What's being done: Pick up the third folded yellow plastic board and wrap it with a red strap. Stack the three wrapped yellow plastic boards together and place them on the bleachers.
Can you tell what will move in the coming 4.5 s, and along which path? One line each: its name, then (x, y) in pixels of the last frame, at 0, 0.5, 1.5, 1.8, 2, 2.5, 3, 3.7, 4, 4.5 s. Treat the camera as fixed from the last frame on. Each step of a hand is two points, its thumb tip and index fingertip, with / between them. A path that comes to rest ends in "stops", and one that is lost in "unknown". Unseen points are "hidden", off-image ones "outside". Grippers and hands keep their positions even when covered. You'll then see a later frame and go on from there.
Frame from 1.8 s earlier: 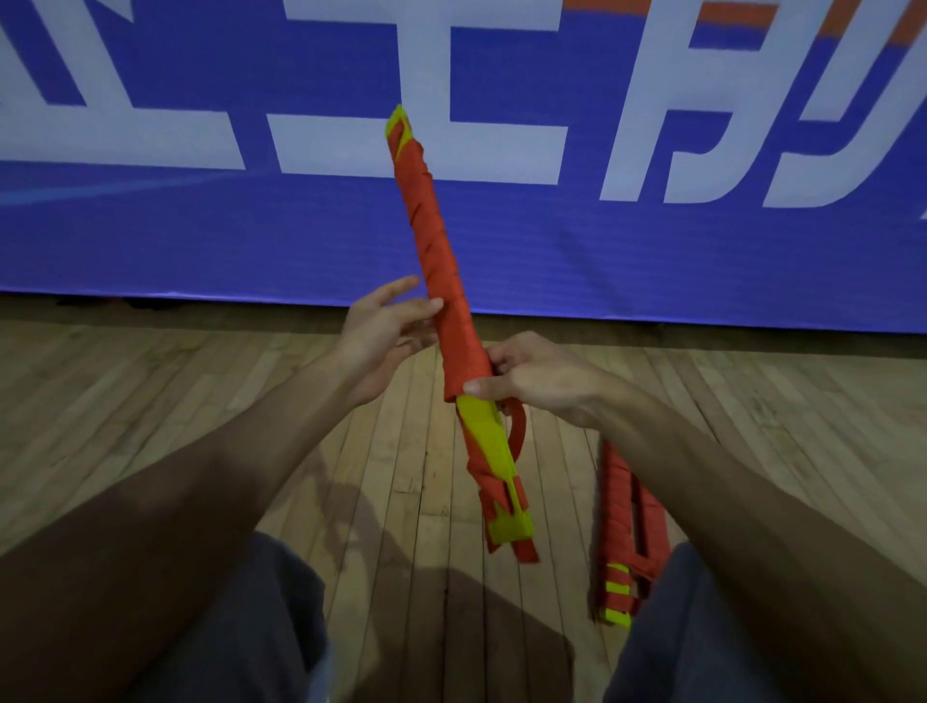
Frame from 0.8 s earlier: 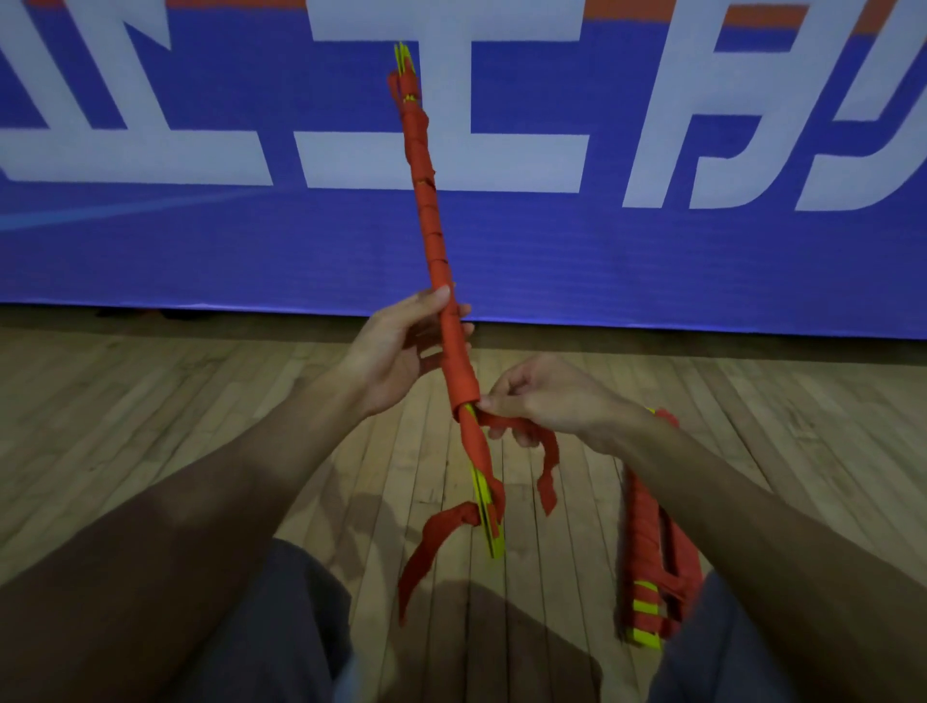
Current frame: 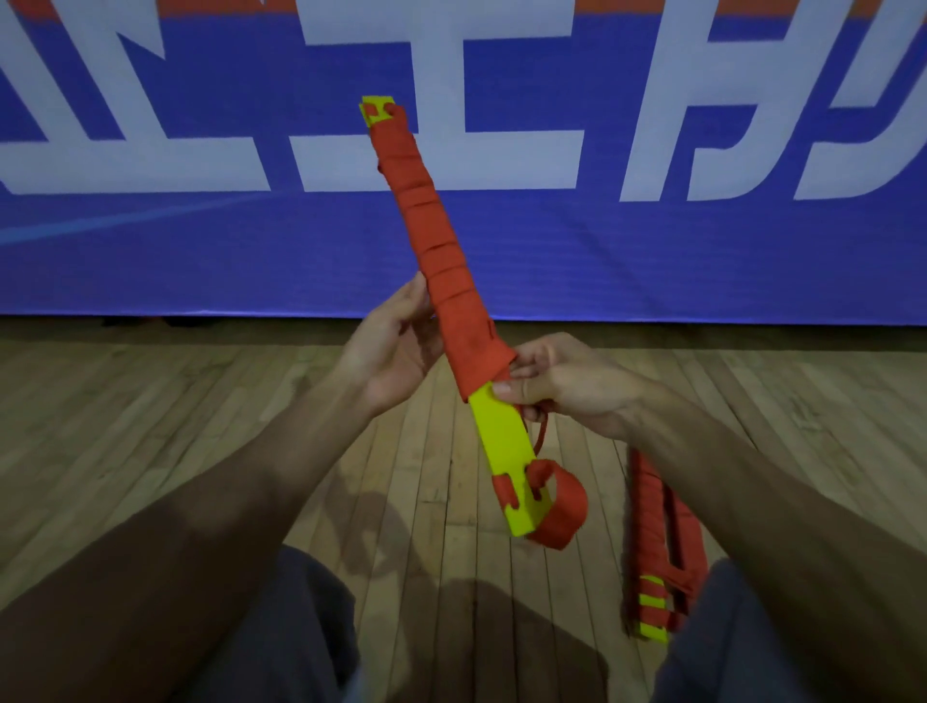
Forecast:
yellow board bundle wrapped in red strap: (455, 312) (449, 301) (470, 301) (463, 292) (465, 295) (458, 305) (483, 299) (472, 297) (538, 331) (652, 407)
left hand: (427, 277)/(458, 280) (440, 284)/(468, 279) (444, 276)/(474, 273) (450, 281)/(491, 271) (472, 302)/(481, 287) (472, 321)/(452, 293) (472, 312)/(457, 285) (479, 318)/(472, 293) (534, 331)/(520, 302) (656, 436)/(657, 396)
right hand: (489, 395)/(488, 401) (477, 423)/(479, 422) (489, 400)/(484, 400) (482, 413)/(475, 411) (486, 416)/(478, 413) (468, 403)/(480, 413) (491, 397)/(489, 387) (510, 396)/(520, 397) (560, 408)/(564, 400) (663, 448)/(667, 451)

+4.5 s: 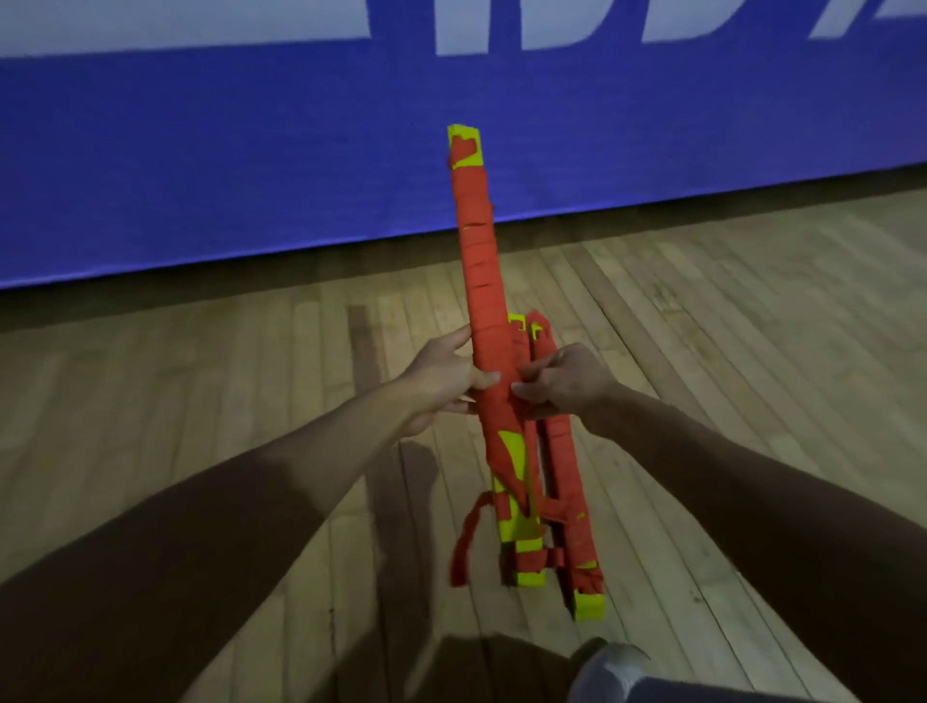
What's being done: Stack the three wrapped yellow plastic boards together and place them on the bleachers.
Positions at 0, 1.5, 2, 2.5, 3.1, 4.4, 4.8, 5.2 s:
yellow board bundle wrapped in red strap: (492, 341) (579, 457) (556, 444) (539, 457) (378, 283) hidden hidden hidden
thick yellow board bundle wrapped in red strap: (532, 442) (521, 441) (522, 440) (507, 455) (319, 275) hidden hidden hidden
thin yellow board bundle wrapped in red strap: (563, 457) (563, 457) (558, 440) (552, 423) (401, 248) hidden hidden hidden
left hand: (499, 380)/(497, 324) (527, 408)/(518, 409) (527, 413)/(516, 405) (517, 434)/(506, 420) (326, 245)/(330, 241) unknown
right hand: (510, 391)/(519, 390) (576, 418)/(580, 420) (553, 412)/(559, 406) (537, 441)/(535, 438) (365, 315)/(375, 243) unknown

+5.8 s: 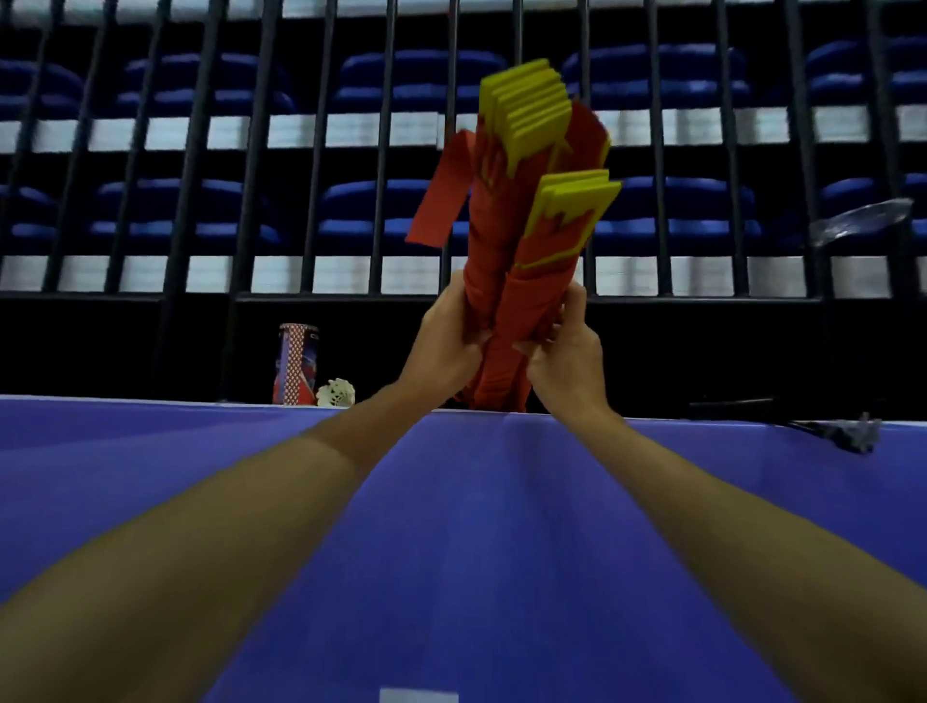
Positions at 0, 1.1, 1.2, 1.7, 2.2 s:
yellow board bundle wrapped in red strap: (536, 290) (500, 387) (499, 389) (526, 393) (517, 402)
thick yellow board bundle wrapped in red strap: (490, 261) (450, 383) (451, 386) (483, 388) (481, 385)
thin yellow board bundle wrapped in red strap: (577, 159) (467, 431) (467, 431) (496, 428) (487, 411)
left hand: (493, 325)/(498, 271) (439, 413)/(426, 340) (465, 416)/(457, 343) (499, 416)/(492, 364) (490, 404)/(492, 373)
right hand: (518, 335)/(547, 280) (504, 423)/(524, 354) (488, 422)/(510, 355) (505, 420)/(518, 382) (494, 408)/(505, 396)

